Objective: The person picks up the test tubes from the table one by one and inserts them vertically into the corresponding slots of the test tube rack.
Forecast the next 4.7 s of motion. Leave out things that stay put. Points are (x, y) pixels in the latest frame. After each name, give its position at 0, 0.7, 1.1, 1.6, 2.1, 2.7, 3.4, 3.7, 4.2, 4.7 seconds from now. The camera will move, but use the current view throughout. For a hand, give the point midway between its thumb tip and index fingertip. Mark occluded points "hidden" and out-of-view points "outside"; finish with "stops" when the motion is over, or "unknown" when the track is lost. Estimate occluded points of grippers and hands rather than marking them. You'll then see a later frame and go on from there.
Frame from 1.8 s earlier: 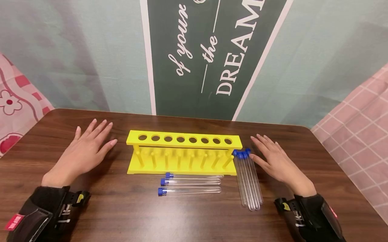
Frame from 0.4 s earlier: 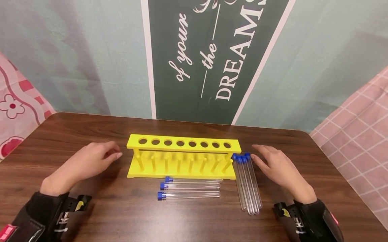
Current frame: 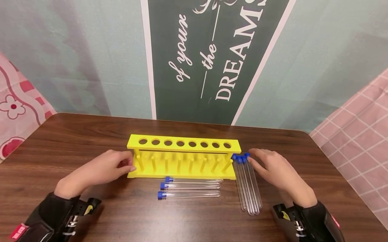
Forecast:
left hand: (135, 171) (135, 180) (136, 180) stops
right hand: (253, 158) (246, 174) (244, 179) (237, 185) (222, 189) (193, 192) (188, 197) (189, 197) (190, 199) (190, 200)

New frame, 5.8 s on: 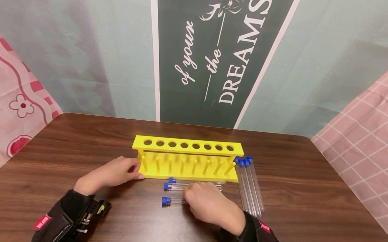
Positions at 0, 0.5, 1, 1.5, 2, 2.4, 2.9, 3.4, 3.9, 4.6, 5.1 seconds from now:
clear test tube with blue cap: (187, 201) (188, 200) (191, 188) (196, 182) (195, 177) (191, 171) (182, 162) (171, 151) (163, 142) (154, 128) (150, 120)
right hand: (195, 204) (196, 202) (199, 195) (200, 188) (199, 181) (196, 174) (188, 166) (176, 155) (168, 146) (158, 131) (154, 124)

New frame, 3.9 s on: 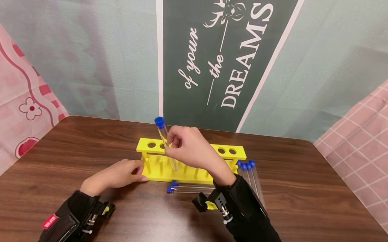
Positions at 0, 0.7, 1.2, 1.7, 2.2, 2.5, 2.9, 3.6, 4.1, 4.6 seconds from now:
clear test tube with blue cap: (167, 145) (158, 131) (155, 123) (152, 122) (153, 130) (152, 135) (152, 140) (152, 143) stops
right hand: (171, 148) (162, 134) (158, 127) (155, 125) (155, 132) (155, 138) (155, 143) (155, 145) (154, 146) (160, 148)

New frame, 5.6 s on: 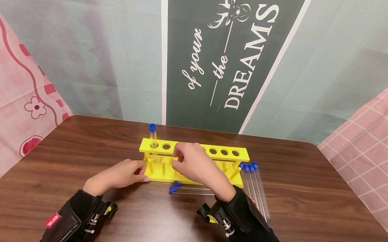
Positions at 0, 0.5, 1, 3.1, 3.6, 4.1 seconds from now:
clear test tube with blue cap: (198, 192) (198, 192) (198, 192) (198, 192) (183, 193) (184, 195)
right hand: (178, 162) (182, 174) (186, 184) (189, 191) (189, 193) (189, 197)

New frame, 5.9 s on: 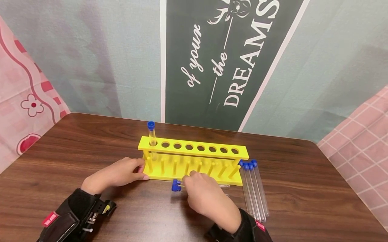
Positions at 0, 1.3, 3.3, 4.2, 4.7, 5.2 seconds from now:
clear test tube with blue cap: (187, 189) (204, 183) (209, 177) (207, 176) (195, 175) (185, 171)
right hand: (192, 194) (208, 185) (217, 176) (213, 175) (201, 173) (189, 169)

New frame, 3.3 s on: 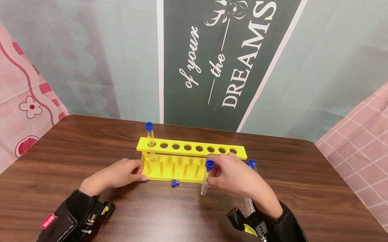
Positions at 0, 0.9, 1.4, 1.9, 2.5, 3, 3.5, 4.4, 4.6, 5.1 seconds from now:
clear test tube with blue cap: (207, 179) (204, 178) (193, 176) (183, 173) (174, 167) (171, 158) (168, 150) (169, 140) (168, 135) (167, 129)
right hand: (214, 178) (210, 177) (199, 175) (187, 170) (176, 164) (173, 154) (172, 147) (174, 134) (173, 130) (171, 124)

